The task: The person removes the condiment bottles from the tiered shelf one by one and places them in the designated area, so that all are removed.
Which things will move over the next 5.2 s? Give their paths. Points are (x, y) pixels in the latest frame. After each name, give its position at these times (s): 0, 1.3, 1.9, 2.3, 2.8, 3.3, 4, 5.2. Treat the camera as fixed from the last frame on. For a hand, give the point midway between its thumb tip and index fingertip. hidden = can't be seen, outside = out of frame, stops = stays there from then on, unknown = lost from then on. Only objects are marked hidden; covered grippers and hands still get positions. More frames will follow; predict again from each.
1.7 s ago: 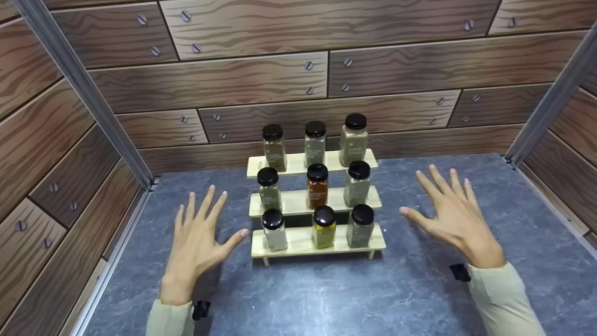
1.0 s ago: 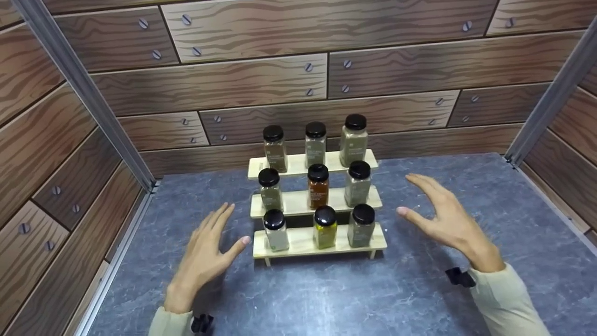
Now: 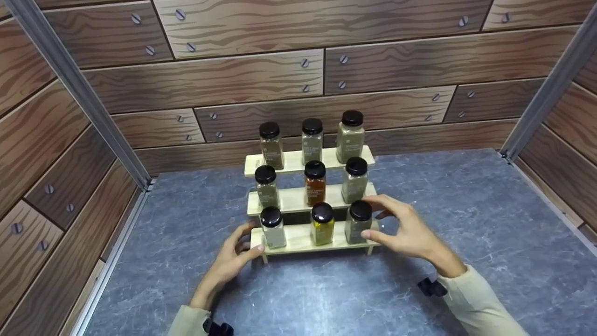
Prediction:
dark gray spice bottle with black cap: (358, 223) (367, 213) (390, 193) (395, 185) (398, 176) (395, 179) (394, 187) (392, 193)
right hand: (368, 219) (373, 213) (395, 193) (402, 184) (406, 175) (401, 177) (401, 185) (401, 191)

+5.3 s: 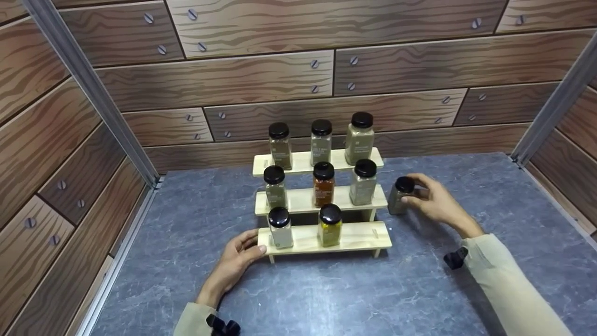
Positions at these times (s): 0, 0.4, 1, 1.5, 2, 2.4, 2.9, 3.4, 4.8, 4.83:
yellow spice bottle with black cap: (329, 226) (329, 226) (329, 226) (329, 226) (329, 226) (329, 226) (329, 226) (329, 226) (348, 221) (349, 221)
right hand: (409, 193) (414, 184) (406, 191) (390, 204) (371, 213) (359, 218) (344, 221) (337, 223) (352, 221) (353, 221)

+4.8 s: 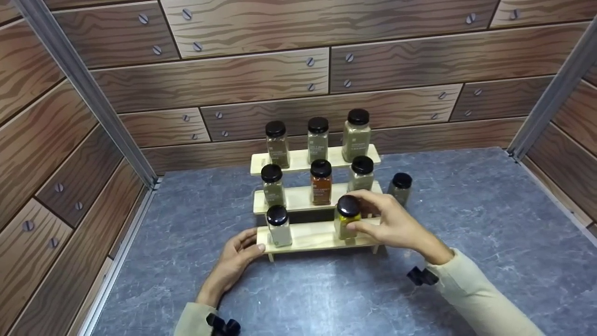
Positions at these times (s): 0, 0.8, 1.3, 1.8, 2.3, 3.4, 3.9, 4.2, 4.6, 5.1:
yellow spice bottle with black cap: (347, 217) (374, 208) (394, 196) (411, 182) (425, 173) (430, 172) (425, 183) (422, 188) stops
right hand: (351, 218) (378, 208) (399, 195) (417, 182) (430, 173) (434, 172) (430, 181) (426, 186) stops

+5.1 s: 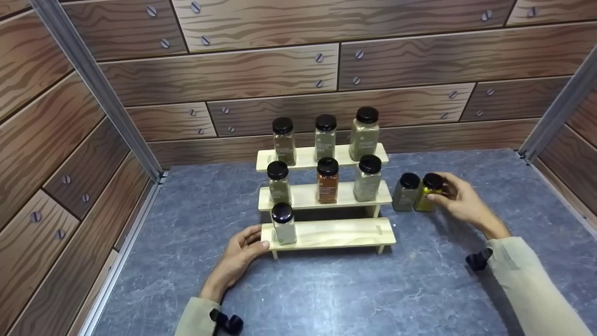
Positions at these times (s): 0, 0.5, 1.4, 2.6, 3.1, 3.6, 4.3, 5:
right hand: (434, 192) (438, 181) (409, 185) (338, 212) (316, 220) (302, 222) (294, 222) (300, 220)

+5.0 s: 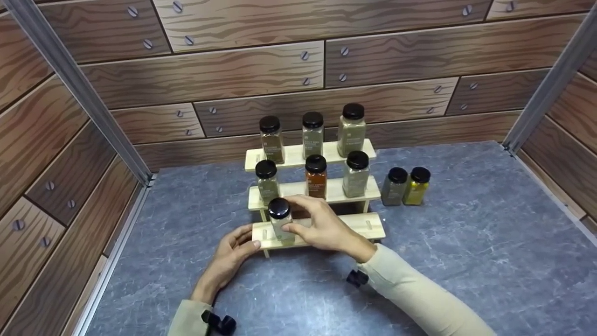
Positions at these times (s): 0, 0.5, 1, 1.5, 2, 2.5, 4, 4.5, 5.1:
white spice bottle with black cap: (281, 219) (298, 217) (325, 214) (350, 208) (378, 196) (404, 185) (450, 163) (446, 171) (441, 181)
right hand: (290, 218) (306, 217) (331, 215) (357, 209) (385, 198) (414, 187) (449, 159) (452, 171) (446, 180)

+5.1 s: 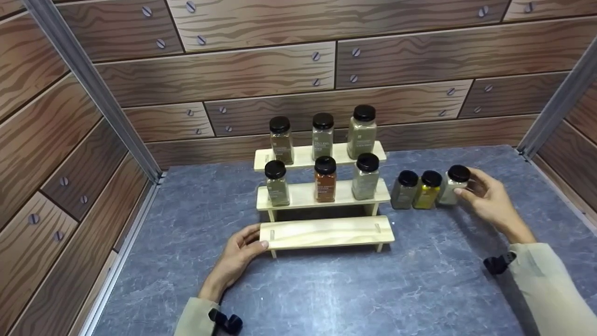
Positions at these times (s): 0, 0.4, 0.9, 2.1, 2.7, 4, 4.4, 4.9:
pale gray-green spice bottle with black cap: (366, 176) (366, 176) (366, 176) (366, 176) (366, 176) (366, 177) (367, 176) (378, 178)
right hand: (458, 185) (457, 189) (456, 190) (444, 168) (406, 171) (370, 177) (372, 177) (382, 179)

